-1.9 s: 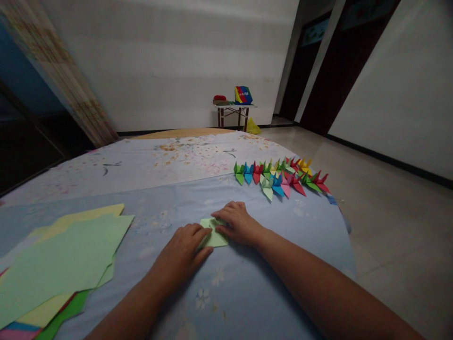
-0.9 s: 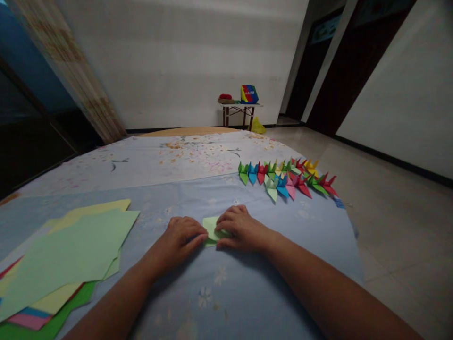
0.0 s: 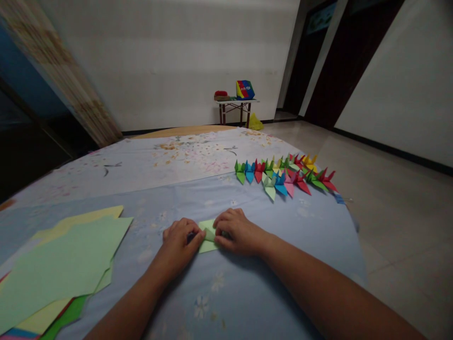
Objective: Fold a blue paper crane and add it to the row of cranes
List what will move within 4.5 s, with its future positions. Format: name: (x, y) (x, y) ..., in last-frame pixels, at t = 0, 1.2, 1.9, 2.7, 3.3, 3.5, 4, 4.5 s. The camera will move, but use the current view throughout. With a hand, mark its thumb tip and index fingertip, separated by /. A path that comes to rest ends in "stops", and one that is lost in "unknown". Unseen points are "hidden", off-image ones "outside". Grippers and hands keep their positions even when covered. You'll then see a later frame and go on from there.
left hand: (204, 233)/(202, 239) (204, 233)/(200, 236) (217, 261)/(213, 242) (214, 267)/(220, 240) (213, 271)/(224, 243) (212, 271)/(226, 246) (212, 271)/(225, 247) (207, 271)/(224, 248)

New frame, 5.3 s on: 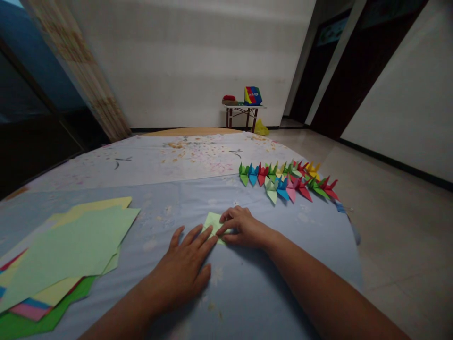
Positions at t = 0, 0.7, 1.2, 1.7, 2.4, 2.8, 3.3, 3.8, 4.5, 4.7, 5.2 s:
left hand: (207, 266)/(221, 238) (207, 247)/(209, 228) (212, 252)/(217, 230) (213, 256)/(221, 231) (211, 256)/(220, 232) (211, 254)/(222, 230) (210, 246)/(221, 227) (215, 244)/(222, 228) (212, 239)/(218, 228) (209, 230)/(207, 210) (208, 226)/(208, 216)
right hand: (223, 240)/(218, 237) (222, 240)/(217, 237) (223, 240)/(218, 237) (223, 240)/(218, 236) (225, 250)/(218, 236) (227, 229)/(220, 227) (223, 229)/(218, 226) (224, 223)/(220, 217) stops

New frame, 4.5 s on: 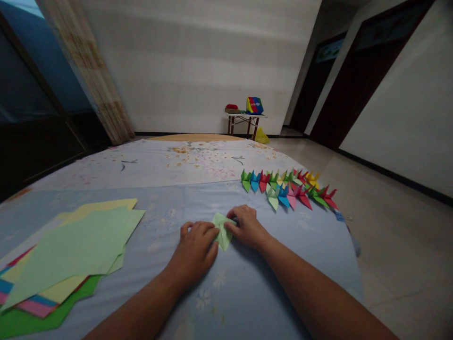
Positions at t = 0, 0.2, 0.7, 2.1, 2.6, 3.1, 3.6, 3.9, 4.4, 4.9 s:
light green folded origami paper: (223, 230) (219, 229) (218, 232) (219, 225) (215, 233) (217, 240) (216, 243) (217, 235) stops
left hand: (215, 243)/(222, 232) (213, 233)/(211, 214) (212, 229)/(212, 220) (211, 226)/(208, 214) (211, 225)/(212, 219) (214, 229)/(214, 228) (212, 232)/(212, 232) (211, 226)/(210, 227) (211, 224)/(210, 220) (208, 230)/(214, 225)
right hand: (227, 225)/(228, 220) (226, 223)/(227, 220) (225, 225)/(225, 221) (224, 223)/(223, 221) (220, 229)/(218, 223) (220, 230)/(220, 227) (221, 231)/(218, 229) (221, 229)/(219, 223) (222, 224)/(222, 224) (221, 245)/(217, 240)

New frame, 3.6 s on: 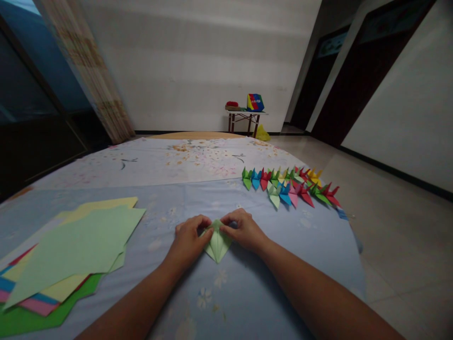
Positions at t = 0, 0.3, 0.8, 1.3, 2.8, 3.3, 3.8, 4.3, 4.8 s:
light green folded origami paper: (217, 241) (218, 233) (219, 230) (218, 231) (220, 234) (218, 239) (220, 241) (219, 242) (214, 242)
left hand: (212, 230)/(213, 230) (211, 224)/(210, 225) (211, 222)/(211, 218) (209, 228)/(215, 223) (213, 232)/(214, 233) (204, 235)/(212, 236) (214, 244)/(217, 238) (214, 246)/(221, 237) (214, 254)/(222, 238)
right hand: (221, 229)/(219, 227) (222, 227)/(220, 221) (223, 223)/(223, 222) (222, 243)/(218, 238) (228, 235)/(223, 230) (235, 236)/(222, 234) (240, 238)/(226, 236) (237, 237)/(226, 235) (223, 236)/(222, 233)

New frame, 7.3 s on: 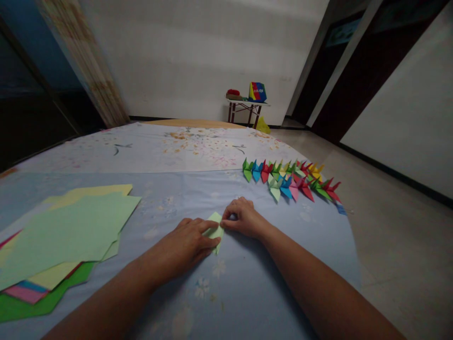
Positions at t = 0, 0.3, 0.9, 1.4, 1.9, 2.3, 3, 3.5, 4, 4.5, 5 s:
right hand: (222, 224)/(224, 222) (222, 224)/(223, 221) (222, 223)/(223, 220) (222, 223)/(223, 221) (229, 213)/(231, 213) (221, 225)/(226, 218) (222, 223)/(227, 217) (219, 227)/(227, 216) (220, 227)/(224, 219) (219, 227)/(221, 218) (217, 234)/(215, 232)

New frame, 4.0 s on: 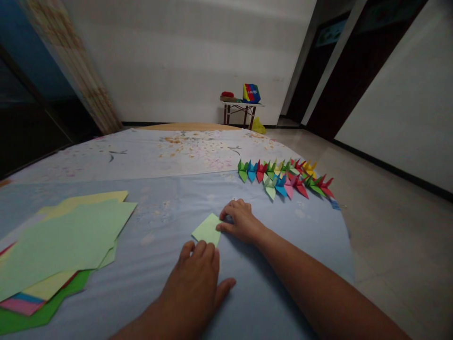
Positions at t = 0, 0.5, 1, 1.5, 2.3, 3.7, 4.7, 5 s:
left hand: (227, 271)/(219, 257) (191, 240)/(193, 235) (197, 233)/(202, 231) (203, 229)/(203, 231) (205, 228)/(202, 229) (194, 257)/(210, 238) (189, 278)/(214, 249) (189, 279)/(214, 249)
right hand: (217, 229)/(221, 220) (216, 228)/(218, 219) (214, 235)/(212, 233) (215, 241)/(213, 235) stops

